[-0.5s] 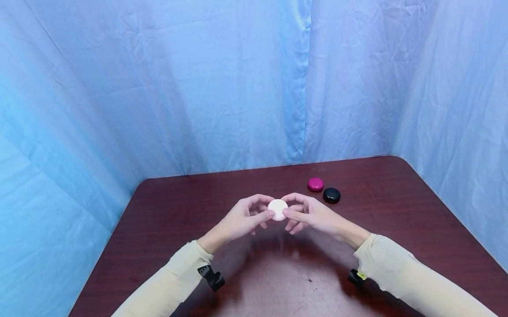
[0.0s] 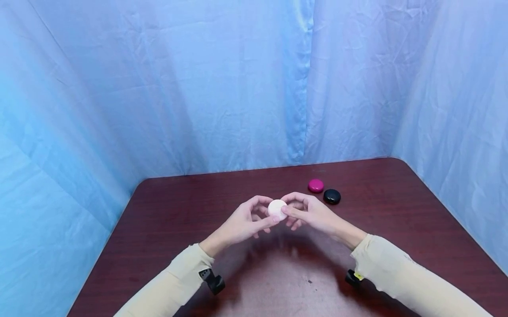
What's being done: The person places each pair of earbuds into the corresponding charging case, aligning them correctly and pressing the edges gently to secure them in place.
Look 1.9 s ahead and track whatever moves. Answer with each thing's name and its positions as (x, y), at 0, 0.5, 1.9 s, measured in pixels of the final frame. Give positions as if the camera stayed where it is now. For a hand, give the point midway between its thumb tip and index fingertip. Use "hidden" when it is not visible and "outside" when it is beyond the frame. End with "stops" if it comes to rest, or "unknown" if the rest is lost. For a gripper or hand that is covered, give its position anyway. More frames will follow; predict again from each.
round white earbud case: (278, 210) (278, 210) (287, 200)
left hand: (280, 209) (279, 211) (287, 197)
right hand: (284, 206) (287, 207) (293, 195)

